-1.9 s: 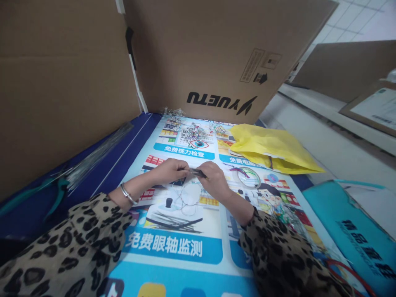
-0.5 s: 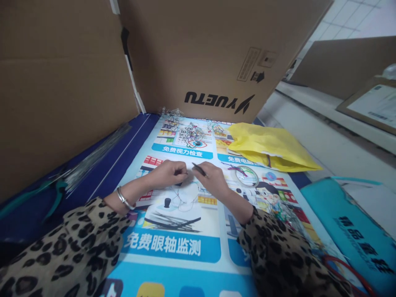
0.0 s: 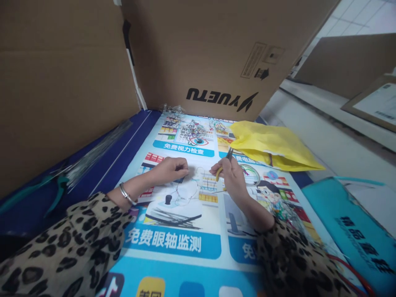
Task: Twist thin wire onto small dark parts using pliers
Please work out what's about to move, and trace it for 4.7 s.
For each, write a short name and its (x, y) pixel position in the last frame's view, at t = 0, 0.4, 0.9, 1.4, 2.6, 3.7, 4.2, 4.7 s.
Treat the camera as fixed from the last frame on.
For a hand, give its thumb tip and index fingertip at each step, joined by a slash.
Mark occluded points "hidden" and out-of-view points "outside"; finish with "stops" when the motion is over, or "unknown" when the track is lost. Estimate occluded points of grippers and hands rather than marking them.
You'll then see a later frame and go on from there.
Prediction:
small pliers with dark jaws and yellow handles: (228, 159) (209, 174) (204, 179) stops
right hand: (223, 159)/(217, 165) (205, 179)/(204, 174) (202, 184)/(210, 179) (202, 186)/(210, 180) stops

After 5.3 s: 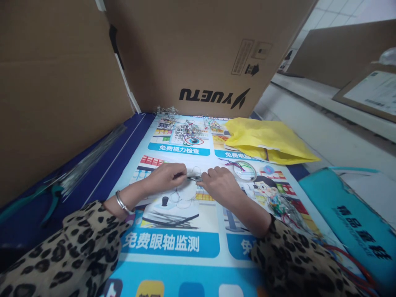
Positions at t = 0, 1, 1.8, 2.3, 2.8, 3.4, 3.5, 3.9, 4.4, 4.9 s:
left hand: (182, 177)/(183, 180) (184, 176)/(186, 179) (181, 171)/(180, 172) (182, 170)/(185, 172) (181, 166)/(184, 169) (182, 169)/(183, 172) (182, 169)/(182, 172) (183, 170)/(183, 174) (184, 173)/(182, 176) (183, 166)/(182, 171)
right hand: (199, 184)/(207, 181) (199, 183)/(207, 181) (196, 183)/(204, 188) (200, 178)/(204, 184) (195, 175)/(197, 180) (194, 175)/(198, 180) (194, 175)/(198, 180) (195, 176)/(197, 180) (195, 175)/(197, 180) (193, 175)/(195, 175)

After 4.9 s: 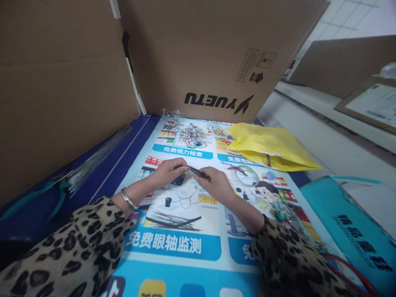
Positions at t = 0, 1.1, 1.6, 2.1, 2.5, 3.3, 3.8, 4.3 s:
right hand: (197, 178)/(198, 177) (202, 183)/(207, 181) (204, 183)/(207, 181) (204, 182)/(208, 181) (204, 183)/(207, 181) (205, 184)/(209, 184) stops

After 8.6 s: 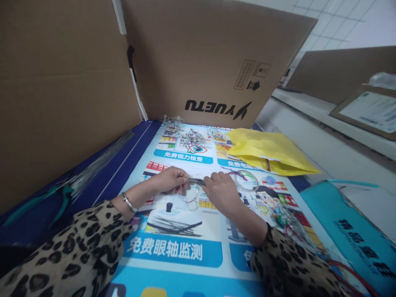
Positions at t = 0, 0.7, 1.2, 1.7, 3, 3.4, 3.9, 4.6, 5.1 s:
small pliers with dark jaws and yellow handles: (200, 181) (200, 183) (210, 175) (202, 178) (202, 177) (202, 177) stops
left hand: (189, 181)/(189, 187) (189, 181)/(188, 186) (190, 177)/(191, 181) (192, 176)/(192, 180) (194, 174)/(193, 180) (194, 175)/(193, 179) (195, 176)/(191, 180) stops
right hand: (204, 185)/(207, 184) (203, 187)/(206, 185) (208, 178)/(215, 178) (202, 181)/(211, 181) (203, 181)/(211, 181) (202, 182)/(210, 184) (202, 181)/(209, 185) (202, 184)/(211, 184) (202, 185)/(211, 185)

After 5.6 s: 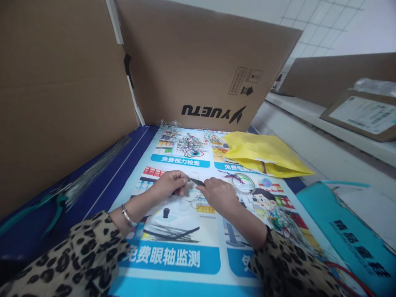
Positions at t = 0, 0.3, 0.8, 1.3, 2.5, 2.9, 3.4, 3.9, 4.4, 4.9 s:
small pliers with dark jaws and yellow handles: (199, 182) (201, 183) (202, 184) (201, 184) (200, 186) (199, 183) (200, 183) (194, 191) stops
left hand: (190, 180)/(187, 184) (189, 180)/(188, 182) (190, 181)/(190, 184) (190, 184)/(189, 186) (189, 185)/(188, 189) (184, 180)/(183, 183) (169, 170)/(170, 165) (175, 171)/(177, 175) (176, 172)/(173, 172) (169, 166)/(171, 166)
right hand: (199, 187)/(207, 188) (200, 187)/(208, 186) (201, 188)/(210, 185) (200, 189)/(209, 186) (199, 192)/(208, 191) (198, 187)/(206, 187) (199, 187)/(201, 183) (196, 196)/(198, 190) (195, 197)/(199, 191) (195, 197)/(197, 188)

